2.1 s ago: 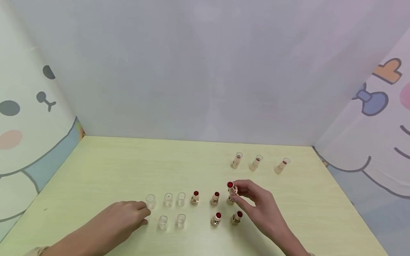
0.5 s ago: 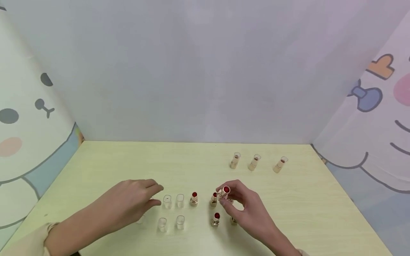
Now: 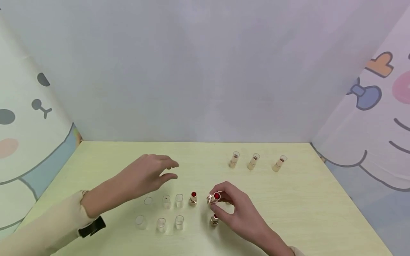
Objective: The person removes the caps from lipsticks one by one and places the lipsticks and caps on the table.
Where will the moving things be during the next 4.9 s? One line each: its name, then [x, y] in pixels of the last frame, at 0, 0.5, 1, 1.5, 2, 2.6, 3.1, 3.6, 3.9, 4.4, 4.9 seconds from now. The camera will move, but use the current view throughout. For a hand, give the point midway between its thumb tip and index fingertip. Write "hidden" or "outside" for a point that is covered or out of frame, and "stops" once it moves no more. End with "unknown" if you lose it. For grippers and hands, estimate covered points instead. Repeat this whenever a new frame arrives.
red lipstick in gold tube: [214, 198] [204, 205] [198, 214] [196, 217] [197, 220] stops
red lipstick in gold tube: [234, 161] [234, 161] [234, 161] [234, 161] [234, 161] [232, 160] [228, 158] [220, 161] [215, 170] [213, 184] [210, 188]
clear plastic lipstick cap: [235, 156] [235, 156] [235, 156] [235, 156] [236, 155] [233, 155] [229, 153] [219, 157] [213, 165] [207, 180] [203, 184]
left hand: [175, 175] [196, 158] [220, 151] [235, 156] [238, 159] [235, 158] [231, 158] [221, 163] [216, 173] [211, 187] [207, 193]
right hand: [210, 205] [200, 214] [195, 223] [194, 225] [196, 229] [194, 230] [197, 220] [215, 199] [222, 195] [216, 193] [211, 197]

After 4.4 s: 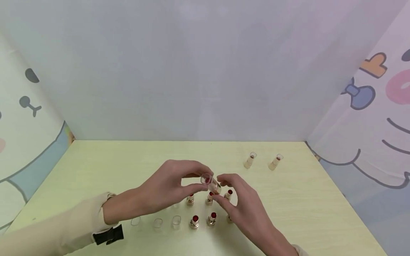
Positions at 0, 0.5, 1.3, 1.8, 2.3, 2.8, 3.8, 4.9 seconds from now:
red lipstick in gold tube: [213, 185] [210, 189] [215, 189] [216, 186] [216, 187] [217, 187] [220, 187] [233, 178]
clear plastic lipstick cap: [208, 181] [203, 185] [194, 174] [189, 171] [177, 168] [176, 178] [177, 182] [178, 183]
left hand: [210, 187] [206, 193] [192, 179] [186, 177] [176, 175] [174, 185] [176, 184] [216, 143]
right hand: [214, 193] [210, 197] [216, 196] [218, 193] [218, 194] [219, 194] [221, 195] [233, 185]

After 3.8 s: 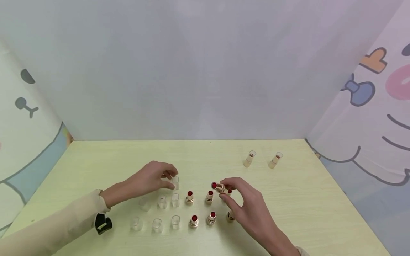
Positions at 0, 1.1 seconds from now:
red lipstick in gold tube: [218, 187] [231, 178]
left hand: [174, 184] [214, 142]
right hand: [220, 194] [231, 184]

